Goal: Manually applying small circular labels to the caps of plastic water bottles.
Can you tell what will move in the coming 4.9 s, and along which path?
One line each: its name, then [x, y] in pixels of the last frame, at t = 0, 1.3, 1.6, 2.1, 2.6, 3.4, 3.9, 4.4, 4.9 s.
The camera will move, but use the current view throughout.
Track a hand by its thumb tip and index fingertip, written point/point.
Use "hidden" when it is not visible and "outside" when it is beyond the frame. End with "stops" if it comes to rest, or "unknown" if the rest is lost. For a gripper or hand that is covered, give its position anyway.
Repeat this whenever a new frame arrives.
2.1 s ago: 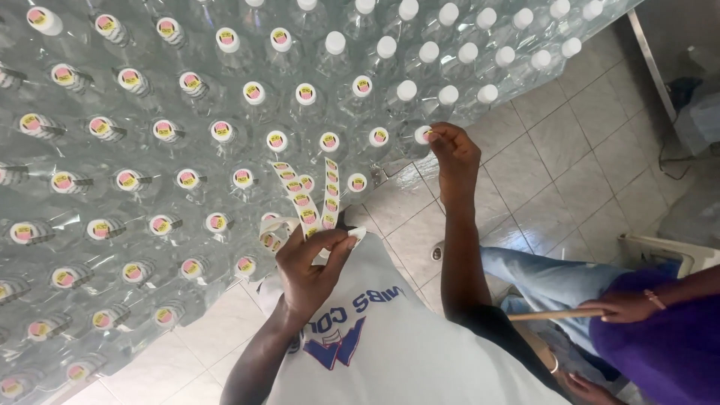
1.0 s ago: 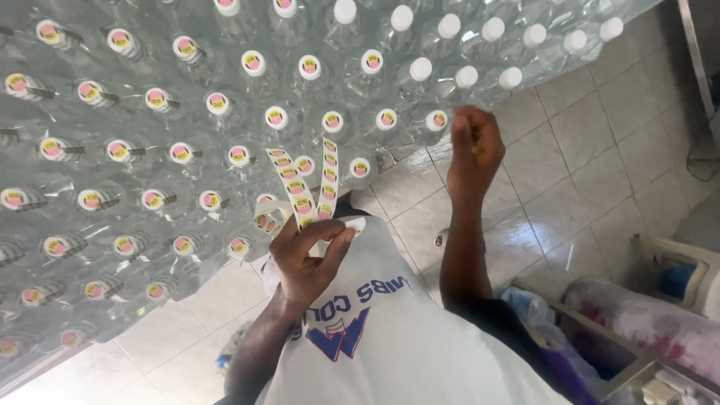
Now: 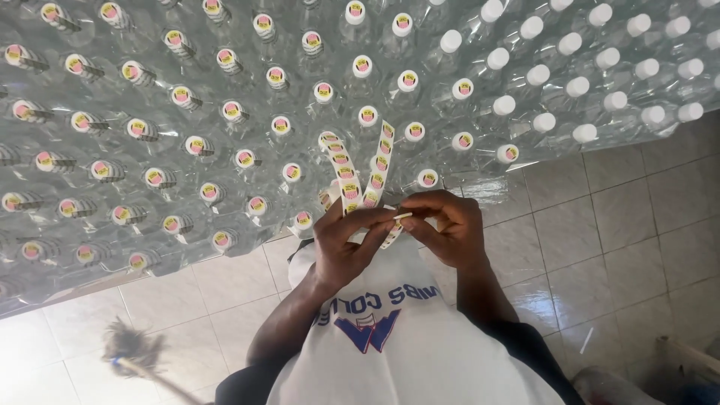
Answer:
strip of round labels: [359, 198] [333, 200] [335, 199] [340, 196] [337, 191] [342, 191] [344, 191] [347, 199] [346, 201]
round pink and yellow sticker: [402, 215] [452, 39] stops
round pink and yellow sticker: hidden hidden hidden hidden hidden [376, 209] [382, 209] [458, 141] [505, 104]
left hand: [394, 222]/[398, 211] [368, 225]/[362, 225] [368, 223]/[364, 226] [372, 223]/[368, 223] [372, 212]/[368, 215] [375, 212]/[374, 206] [379, 213]/[377, 210] [385, 226]/[379, 227] [376, 225]/[381, 222]
right hand: [406, 221]/[404, 205] [457, 35]/[454, 35] [454, 36]/[453, 38] [447, 25]/[448, 39] [379, 227]/[368, 195] [382, 209]/[378, 199] [387, 213]/[384, 202] [468, 157]/[466, 154] [511, 108]/[509, 102]

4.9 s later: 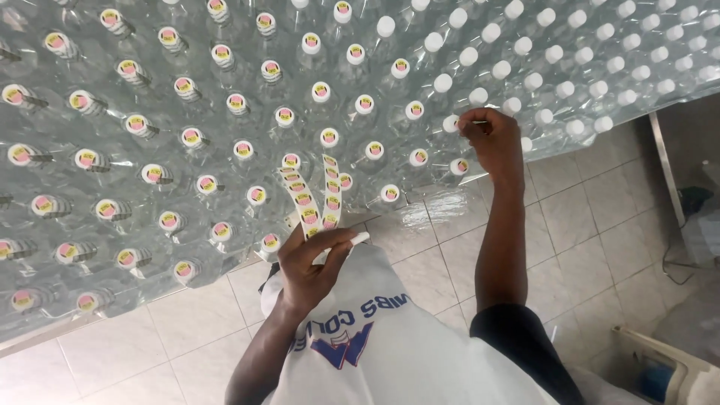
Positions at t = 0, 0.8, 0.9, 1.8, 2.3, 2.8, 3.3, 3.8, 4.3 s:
strip of round labels: [318, 218] [327, 220] [329, 222] [323, 209] [316, 216] [300, 217] [291, 214] [271, 215] [269, 211]
round pink and yellow sticker: hidden hidden hidden hidden [351, 234] [326, 234] [333, 4] outside outside
left hand: [349, 240]/[353, 236] [350, 239]/[360, 237] [350, 242]/[360, 242] [360, 240]/[350, 227] [353, 235]/[348, 230] [335, 232]/[333, 233] [327, 238]/[324, 236] [306, 235]/[305, 233] [304, 232]/[301, 232]
right hand: [462, 126]/[460, 121] [455, 116]/[467, 101] [459, 111]/[457, 111] [367, 233]/[363, 222] [360, 234]/[353, 222] [343, 229]/[341, 224] [331, 1]/outside outside outside

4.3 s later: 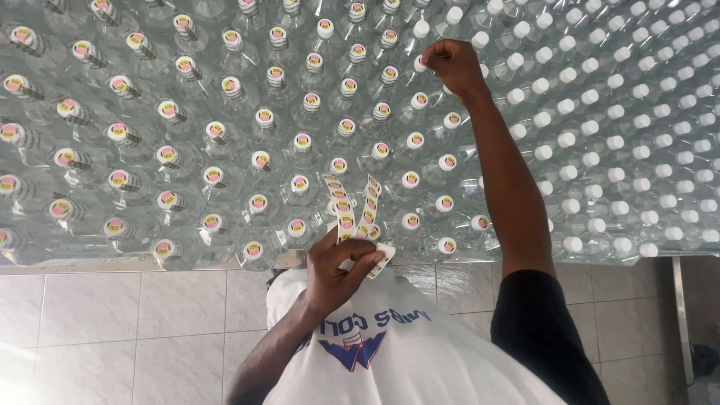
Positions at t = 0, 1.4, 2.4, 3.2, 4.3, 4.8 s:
strip of round labels: [354, 225] [352, 227] [356, 224] [384, 216] [328, 211] [347, 213]
round pink and yellow sticker: [423, 62] [422, 63] [423, 63] [455, 87] stops
round pink and yellow sticker: hidden hidden hidden hidden [368, 228] [471, 46]
left hand: [379, 254]/[375, 253] [378, 255]/[375, 253] [383, 250]/[378, 249] [412, 231]/[407, 236] [359, 238]/[355, 240] [374, 246]/[368, 244]
right hand: [423, 59]/[422, 60] [425, 58]/[425, 57] [422, 60]/[431, 35] [428, 250]/[419, 224] [371, 234]/[370, 228] [470, 45]/[469, 46]

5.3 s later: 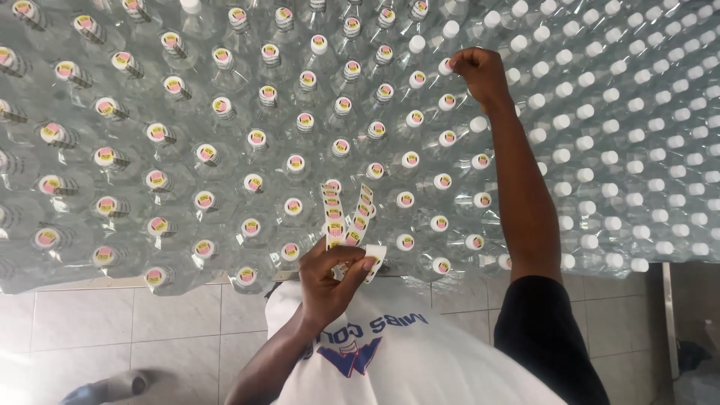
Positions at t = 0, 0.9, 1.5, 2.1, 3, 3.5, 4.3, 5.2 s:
strip of round labels: [343, 231] [338, 230] [338, 214] [353, 220] [348, 227] [337, 221] [332, 220] [329, 223]
round pink and yellow sticker: hidden hidden hidden [396, 241] [424, 41] [417, 43] stops
left hand: [372, 261]/[366, 259] [365, 258]/[360, 259] [371, 239]/[365, 244] [387, 243]/[386, 230] [382, 252]/[376, 254] [371, 244]/[365, 249] [365, 243]/[360, 246] [362, 246]/[358, 250]
right hand: [450, 62]/[450, 64] [447, 60]/[463, 38] [428, 104]/[425, 90] [394, 244]/[389, 231] [427, 38]/[427, 41] [418, 38]/[419, 42] [423, 45]/[417, 38] [435, 21]/[434, 27]

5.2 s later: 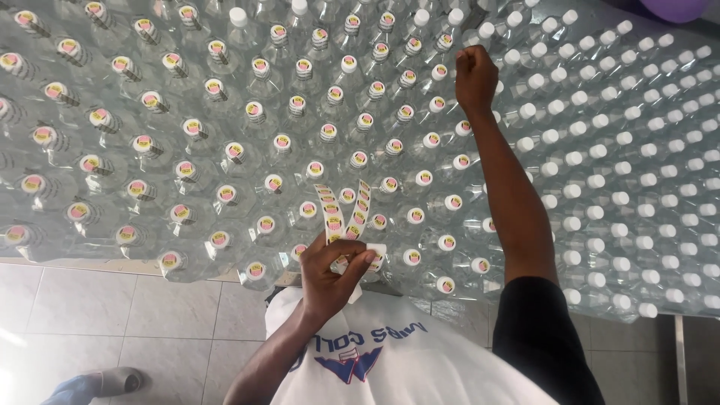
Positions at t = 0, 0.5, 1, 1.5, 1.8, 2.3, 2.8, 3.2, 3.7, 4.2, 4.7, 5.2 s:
strip of round labels: [343, 226] [380, 221] [393, 226] [385, 228] [384, 228] [380, 222] [381, 222] [381, 228] [390, 225] [394, 235] [401, 242] [385, 235]
round pink and yellow sticker: hidden [409, 247] [416, 254] [473, 183] [494, 151] [492, 150] [493, 151] [490, 150] [492, 186] stops
round pink and yellow sticker: hidden hidden hidden hidden hidden hidden hidden hidden hidden [429, 266] [437, 269] [543, 218]
left hand: [373, 252]/[368, 255] [407, 248]/[400, 250] [415, 255]/[422, 249] [413, 259]/[409, 258] [411, 257]/[408, 257] [406, 253]/[402, 252] [408, 252]/[402, 252] [407, 256]/[402, 258] [414, 255]/[407, 259] [412, 269]/[418, 262] [421, 275]/[417, 274] [412, 265]/[406, 268]
right hand: [459, 54]/[457, 60] [412, 262]/[414, 242] [423, 259]/[425, 248] [479, 194]/[480, 189] [502, 152]/[500, 148] [498, 151]/[497, 146] [499, 149]/[508, 139] [497, 141]/[492, 143] [433, 259]/[437, 234] [425, 272]/[428, 261] [442, 270]/[443, 267] [541, 220]/[542, 217]

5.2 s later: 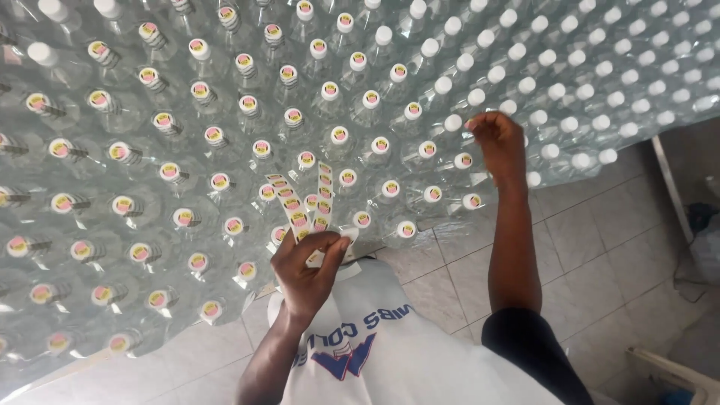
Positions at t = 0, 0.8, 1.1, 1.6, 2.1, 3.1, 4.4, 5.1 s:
strip of round labels: [309, 220] [309, 214] [310, 216] [308, 220] [329, 229] [411, 243] [423, 244] [417, 237]
round pink and yellow sticker: [469, 124] [455, 120] [455, 121] [454, 122] [454, 122] hidden hidden hidden
round pink and yellow sticker: hidden hidden hidden hidden hidden [444, 265] [500, 171] [502, 172]
left hand: [350, 237]/[345, 243] [347, 233]/[343, 237] [347, 233]/[342, 237] [344, 240]/[340, 243] [362, 258]/[352, 260] [438, 268]/[435, 265] [455, 269]/[450, 271] [450, 262]/[442, 265]
right hand: [472, 124]/[472, 121] [461, 122]/[460, 120] [460, 120]/[468, 108] [473, 111]/[465, 100] [367, 266]/[369, 237] [447, 266]/[446, 258] [504, 170]/[507, 165] [521, 170]/[521, 159]

